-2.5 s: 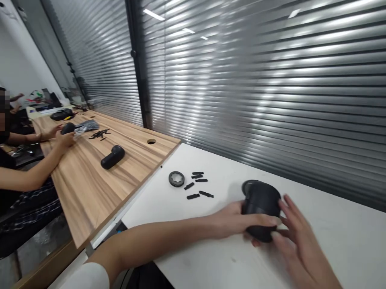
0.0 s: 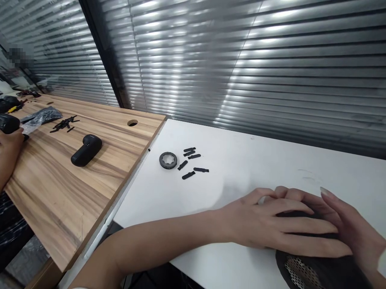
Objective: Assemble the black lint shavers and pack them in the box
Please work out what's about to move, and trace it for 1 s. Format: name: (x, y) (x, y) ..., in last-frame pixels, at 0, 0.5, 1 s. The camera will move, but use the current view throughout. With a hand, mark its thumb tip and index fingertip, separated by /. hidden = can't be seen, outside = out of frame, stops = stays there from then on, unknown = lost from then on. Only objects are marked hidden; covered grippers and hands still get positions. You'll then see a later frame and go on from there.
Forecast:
black lint shaver: (315, 258) (316, 263) (319, 272)
right hand: (313, 183)/(293, 208) (309, 184)/(302, 214) (318, 183)/(310, 226)

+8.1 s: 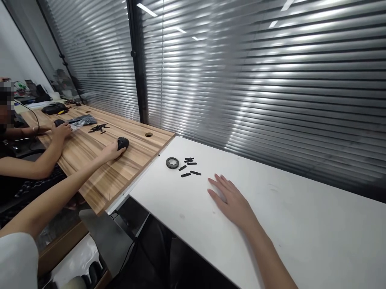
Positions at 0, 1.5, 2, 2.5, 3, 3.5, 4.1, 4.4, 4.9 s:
black lint shaver: (122, 144) (209, 210) (209, 211) (206, 202) (205, 200) (204, 200) (205, 202) (205, 201) (205, 198)
left hand: (131, 147)/(121, 143) (201, 218)/(202, 198) (200, 219)/(203, 198) (196, 211)/(201, 190) (198, 213)/(202, 191) (197, 213)/(202, 191) (196, 211)/(201, 191) (196, 211)/(199, 190) (197, 213)/(196, 187)
right hand: (208, 191)/(205, 181) (206, 191)/(206, 198) (207, 191)/(208, 201) (198, 198)/(204, 192) (198, 198)/(204, 193) (199, 197)/(204, 190) (206, 192)/(205, 193) (206, 192)/(205, 192) (206, 200)/(208, 183)

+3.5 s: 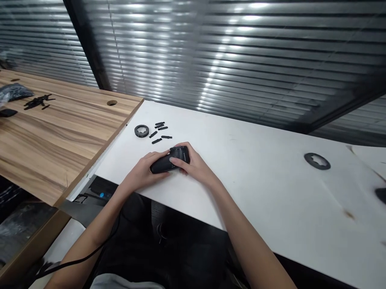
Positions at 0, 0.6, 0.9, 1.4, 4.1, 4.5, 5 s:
black lint shaver: (170, 161) (170, 162) (170, 161) (170, 159) hidden (149, 151) (147, 150)
black ring-shaped shaver cap: outside outside outside outside outside (334, 167) (207, 133)
right hand: (169, 158)/(175, 151) (174, 152)/(176, 153) (175, 151)/(175, 153) (175, 159)/(177, 143) outside unknown

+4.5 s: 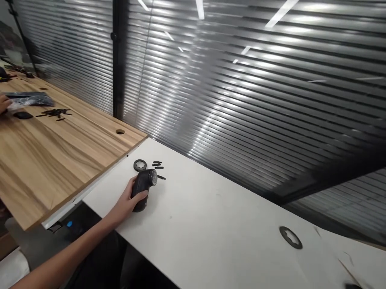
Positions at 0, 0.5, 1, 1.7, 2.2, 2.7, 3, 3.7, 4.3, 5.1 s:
black lint shaver: (143, 187) (141, 185) (149, 196) (147, 204) (162, 191) (161, 193) (159, 192) (161, 190) (163, 197) (162, 198)
black ring-shaped shaver cap: (300, 253) (198, 189) (165, 186) (170, 201) (189, 197) (186, 197) (182, 196) (180, 193) (183, 198) (182, 200)
left hand: (149, 187)/(144, 178) (143, 183)/(143, 176) (150, 192)/(150, 181) (154, 200)/(156, 185) (170, 182)/(173, 180) (171, 184)/(173, 179) (168, 184)/(174, 181) (168, 180)/(172, 179) (171, 190)/(177, 187) (171, 190)/(178, 187)

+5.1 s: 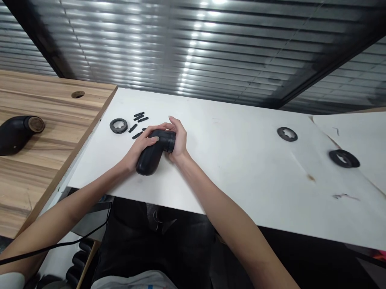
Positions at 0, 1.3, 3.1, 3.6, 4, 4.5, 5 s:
black lint shaver: (153, 150) (150, 149) (150, 149) (148, 149) (150, 150) (149, 138) (148, 142)
black ring-shaped shaver cap: (172, 142) (170, 142) (170, 142) (169, 142) (169, 143) (163, 127) (163, 129)
right hand: (169, 113)/(161, 131) (169, 125)/(154, 131) (168, 120)/(153, 131) (167, 121)/(158, 134) (167, 121)/(157, 131) (160, 112)/(158, 127) (160, 118)/(156, 120)

